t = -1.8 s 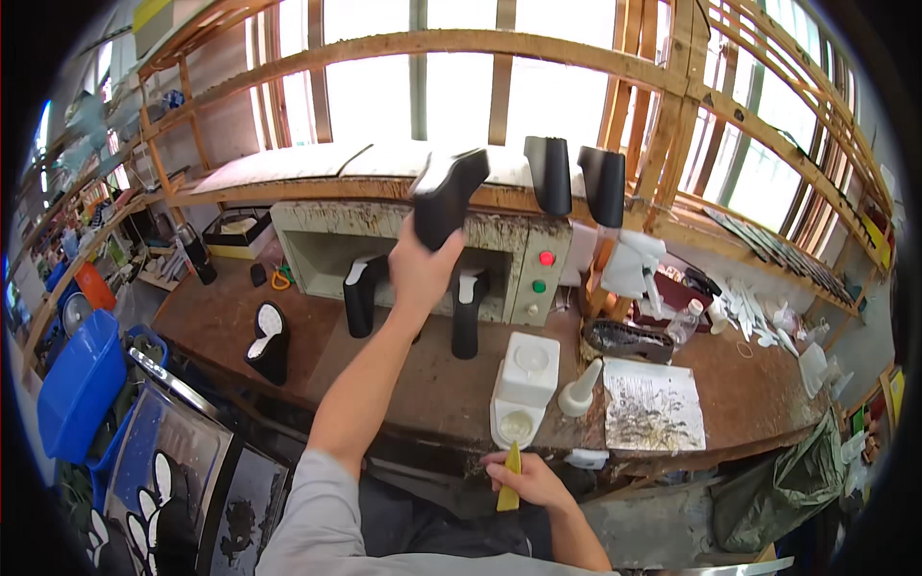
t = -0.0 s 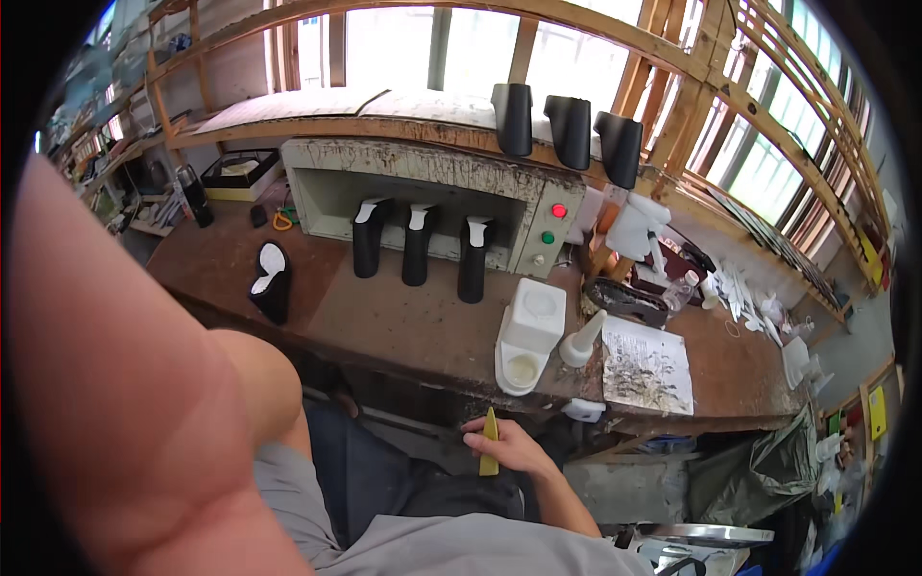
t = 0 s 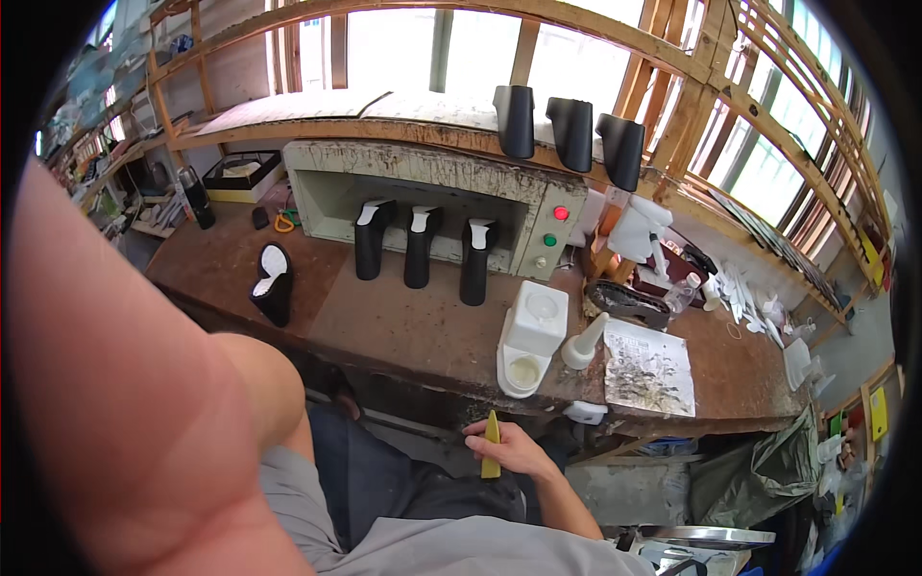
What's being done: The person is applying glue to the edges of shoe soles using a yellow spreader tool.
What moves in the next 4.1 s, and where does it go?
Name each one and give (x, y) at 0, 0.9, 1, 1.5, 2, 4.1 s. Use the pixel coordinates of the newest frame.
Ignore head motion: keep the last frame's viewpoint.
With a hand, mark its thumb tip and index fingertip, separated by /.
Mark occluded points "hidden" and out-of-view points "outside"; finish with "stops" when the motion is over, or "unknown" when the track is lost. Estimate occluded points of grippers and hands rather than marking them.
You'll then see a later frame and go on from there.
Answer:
yellow glue brush: (491, 445) (492, 448) (493, 449) (493, 450) (542, 349) (533, 354)
left hand: (428, 391)/(376, 251) (386, 489)/(349, 410) (384, 499)/(349, 425) (367, 526)/(318, 443) (325, 552)/(248, 504) (265, 564)/(187, 529)
right hand: (469, 442)/(464, 437) (468, 446)/(465, 441) (469, 445)/(465, 441) (471, 446)/(469, 443) (542, 352)/(550, 343) unknown

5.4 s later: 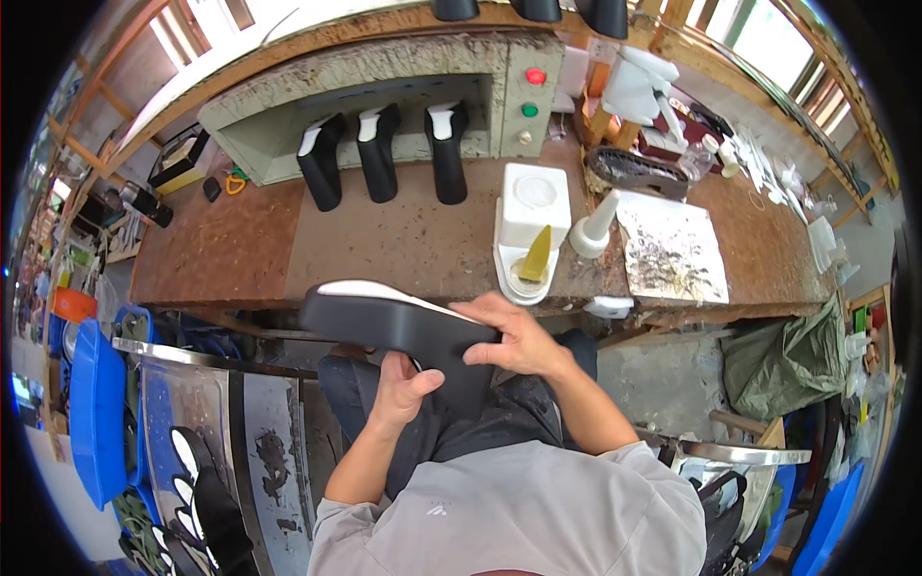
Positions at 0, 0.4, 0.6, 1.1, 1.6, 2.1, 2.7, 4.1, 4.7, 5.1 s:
yellow glue brush: (536, 255) (537, 259) (580, 268) (564, 281) (555, 282) (554, 280) (572, 304) (529, 431) (521, 458) (513, 477)
black and white wedge sole: (406, 334) (439, 352) (437, 361) (454, 370) (464, 372) (465, 373) (465, 385) (444, 411) stops
left hand: (444, 378)/(437, 327) (475, 347)/(450, 308) (477, 359)/(435, 313) (476, 361)/(443, 324) (479, 367)/(440, 337) (479, 370)/(441, 344) (472, 381)/(432, 355) (452, 403)/(410, 403) (441, 389)/(409, 392) (443, 389)/(408, 379)
right hand: (474, 347)/(468, 299) (530, 262)/(548, 248) (566, 275)/(575, 262) (567, 281)/(566, 275) (552, 288)/(553, 282) (549, 285)/(548, 280) (582, 307)/(579, 298) (528, 442)/(531, 421) (518, 467)/(521, 445) (512, 483)/(515, 462)

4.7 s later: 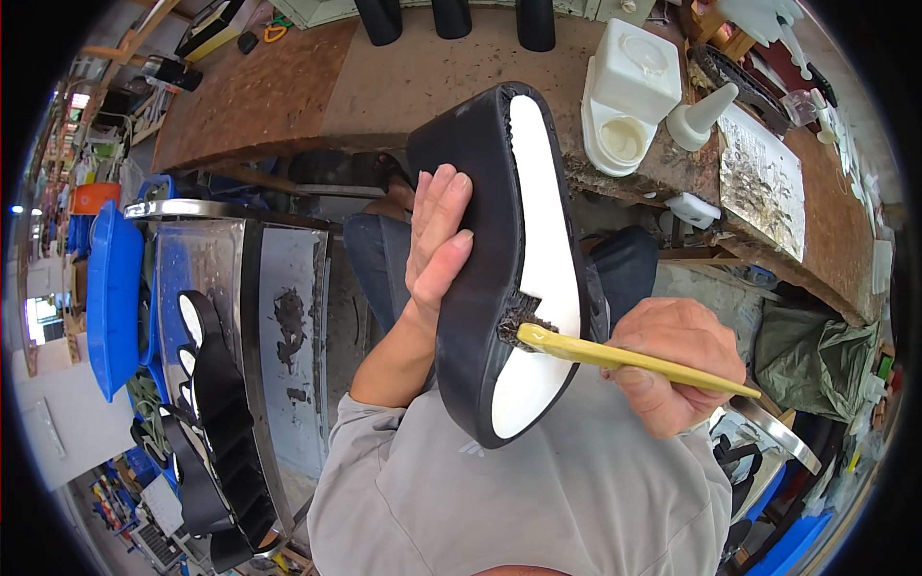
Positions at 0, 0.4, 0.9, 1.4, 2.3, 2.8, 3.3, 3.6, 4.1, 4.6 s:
yellow glue brush: (631, 360) (616, 386) (597, 404) (621, 391) (666, 342) (650, 161) (665, 170) (662, 145) (676, 177) (673, 140)
black and white wedge sole: (504, 266) (510, 268) (509, 281) (528, 324) (503, 262) (481, 188) (497, 188) (539, 189) (552, 204) (527, 171)
left hand: (509, 243)/(469, 234) (509, 245)/(469, 220) (510, 258)/(492, 211) (544, 323)/(556, 257) (535, 300)/(552, 226) (430, 189)/(483, 161) (466, 208)/(492, 190) (507, 245)/(532, 213) (511, 285)/(532, 267) (506, 260)/(532, 193)
right hand: (606, 372)/(624, 340) (592, 393)/(610, 364) (575, 411)/(590, 384) (612, 396)/(614, 376) (666, 313)/(657, 292) (644, 160)/(643, 153) (662, 164)/(659, 164) (670, 140)/(665, 130) (658, 189)/(660, 157) (669, 187)/(668, 155)

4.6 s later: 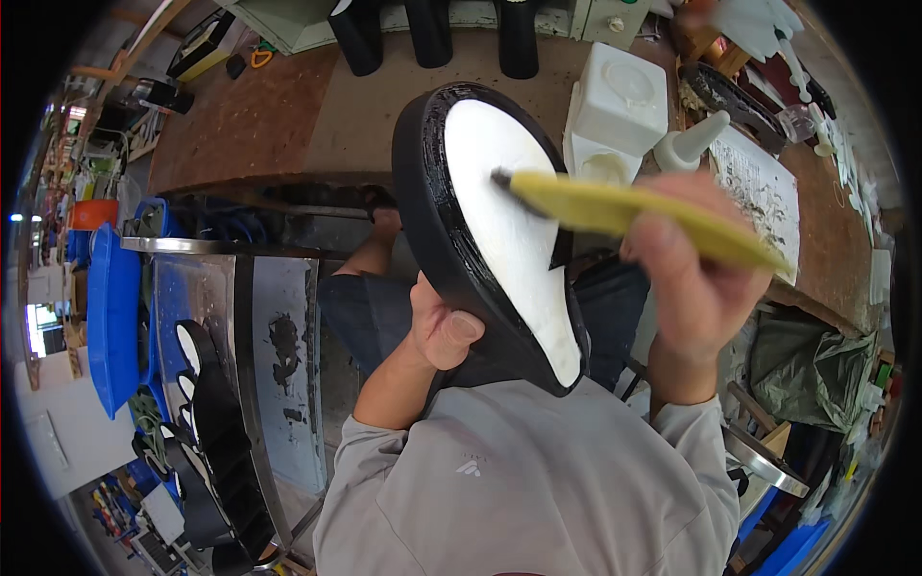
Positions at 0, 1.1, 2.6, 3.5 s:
yellow glue brush: (638, 216) (645, 411) (659, 379) (538, 246)
black and white wedge sole: (490, 238) (458, 234) (437, 242) (385, 159)
left hand: (464, 332)/(497, 256) (348, 231)/(425, 190) (368, 261)/(463, 207) (434, 212)/(402, 176)
right hand: (628, 270)/(631, 234) (658, 424)/(658, 397) (656, 391)/(643, 358) (505, 241)/(501, 241)

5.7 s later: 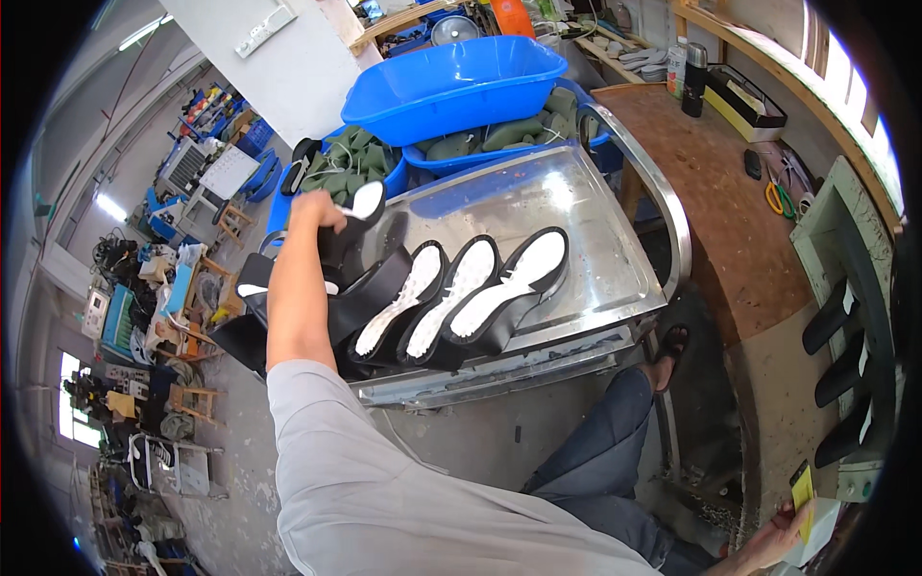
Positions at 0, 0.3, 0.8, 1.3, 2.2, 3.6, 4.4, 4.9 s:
yellow glue brush: (802, 497) (789, 517) outside (762, 573) outside outside outside outside
black and white wedge sole: (353, 219) (392, 82) (769, 440) (725, 504) (714, 562) (726, 566) (721, 564) (693, 575)
left hand: (337, 233)/(324, 219) (358, 119)/(375, 111) (753, 476)/(767, 445) (713, 535)/(748, 504) (701, 564)/(741, 550) (719, 561)/(737, 559) (728, 553)/(749, 540) (703, 570)/(734, 556)
right hand: (801, 507)/(811, 498) (793, 524)/(798, 510) outside/(773, 574) (763, 567)/(767, 562) outside outside outside outside

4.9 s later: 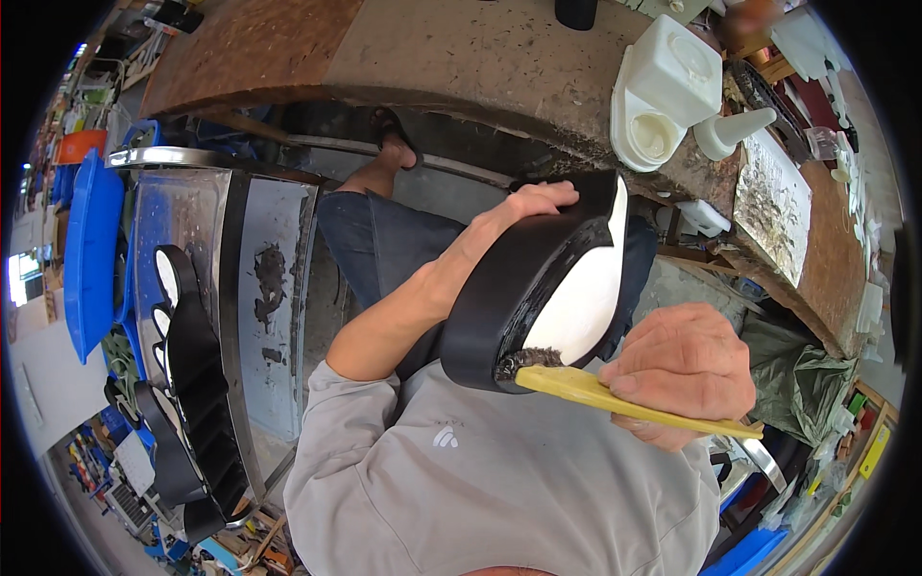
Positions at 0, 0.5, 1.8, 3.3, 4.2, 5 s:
yellow glue brush: (631, 402) (673, 332) (683, 163) (674, 311) (703, 366) (728, 399)
black and white wedge sole: (539, 285) (534, 291) (478, 128) (525, 120) (494, 148) (502, 150)
left hand: (553, 262)/(559, 210) (562, 296)/(590, 240) (426, 129)/(487, 103) (492, 225)/(520, 176) (402, 149)/(445, 101) (437, 192)/(460, 117)
right hand: (605, 405)/(619, 382) (666, 373)/(655, 350) (673, 157)/(673, 151) (664, 320)/(681, 279) (694, 382)/(700, 358) (701, 401)/(707, 362)

